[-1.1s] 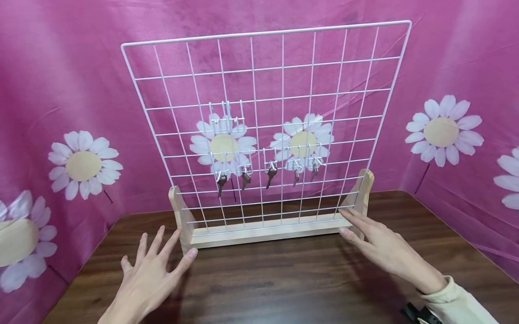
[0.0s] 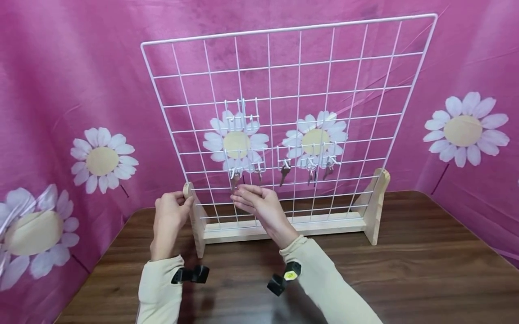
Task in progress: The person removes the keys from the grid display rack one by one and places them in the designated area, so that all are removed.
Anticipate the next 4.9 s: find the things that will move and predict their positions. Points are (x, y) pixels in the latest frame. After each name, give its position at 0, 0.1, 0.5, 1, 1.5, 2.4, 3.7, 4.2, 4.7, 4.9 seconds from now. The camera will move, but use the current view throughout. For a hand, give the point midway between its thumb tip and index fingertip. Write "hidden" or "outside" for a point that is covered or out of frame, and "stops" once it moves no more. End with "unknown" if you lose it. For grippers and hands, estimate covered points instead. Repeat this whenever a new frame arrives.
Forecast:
silver key: (235, 181) (234, 182) (237, 184) (232, 193) (230, 210) (244, 251) (251, 264) stops
right hand: (243, 189) (242, 186) (240, 181) (235, 188) (235, 209) (250, 247) (260, 261) (260, 246) (274, 179) (270, 177)

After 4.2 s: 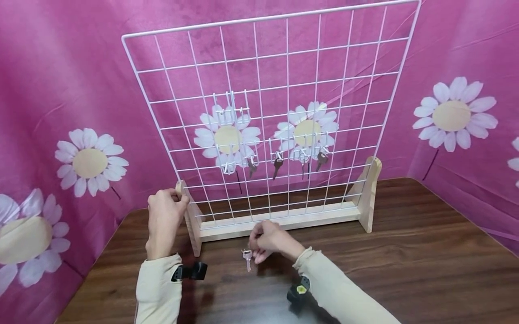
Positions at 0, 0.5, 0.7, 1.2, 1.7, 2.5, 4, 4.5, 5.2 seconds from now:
silver key: (253, 168) (253, 168) (253, 168) (254, 172) (258, 178) (253, 224) (258, 255) stops
right hand: (255, 240) (266, 173) (262, 171) (264, 171) (267, 176) (262, 223) (269, 254) (264, 254) (264, 252)

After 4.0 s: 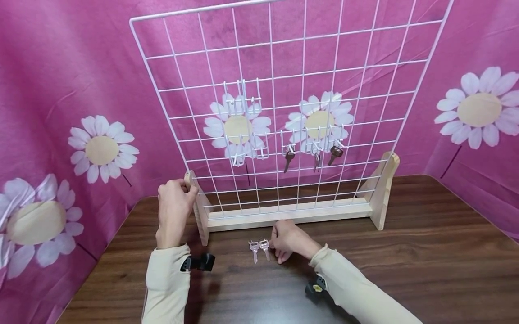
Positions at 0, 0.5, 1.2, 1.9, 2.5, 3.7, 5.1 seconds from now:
silver key: (289, 159) (289, 159) (289, 159) (289, 159) (289, 159) (289, 163) (286, 191)
right hand: (276, 248) (271, 248) (271, 246) (270, 246) (273, 234) (297, 163) (295, 188)

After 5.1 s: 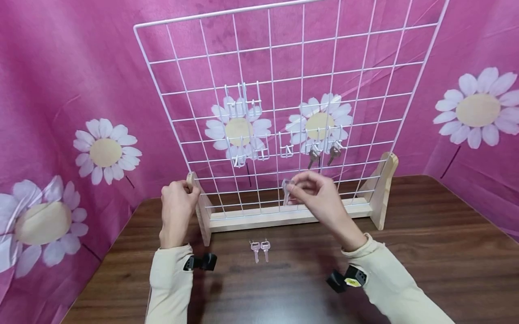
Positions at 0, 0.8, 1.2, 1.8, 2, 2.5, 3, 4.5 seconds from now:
silver key: (286, 191) (275, 239) (278, 247) stops
silver key: (313, 157) (313, 157) (313, 157) (313, 157) (313, 157) (313, 157) (313, 157) (318, 168)
right hand: (295, 188) (279, 237) (281, 245) (280, 245) (280, 246) (280, 243) (315, 183) (328, 159)

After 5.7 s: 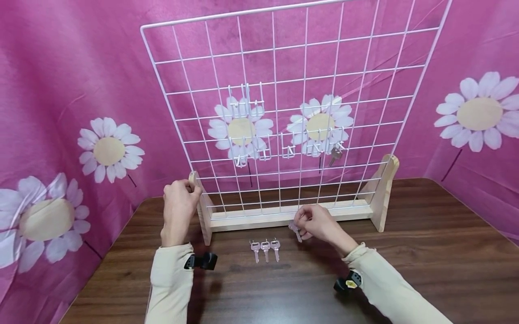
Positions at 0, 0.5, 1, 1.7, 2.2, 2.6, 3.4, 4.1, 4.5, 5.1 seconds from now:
silver key: (295, 229) (283, 241) (284, 246) stops
silver key: (336, 155) (336, 155) (336, 155) (336, 155) (336, 155) (334, 155) (337, 163) (339, 169) (319, 200) (296, 234)
right hand: (302, 225) (293, 236) (294, 243) (292, 245) (326, 179) (347, 157) (350, 160) (353, 169) (330, 198) (305, 233)

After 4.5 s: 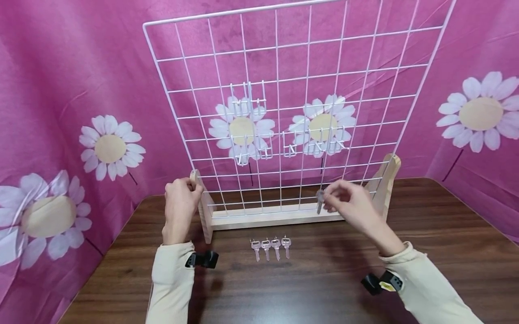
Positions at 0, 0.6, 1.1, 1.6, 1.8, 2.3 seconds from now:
silver key: (320, 199) (297, 233) (298, 243) (301, 243) (300, 243) hidden
right hand: (331, 197) (306, 232) (306, 240) stops

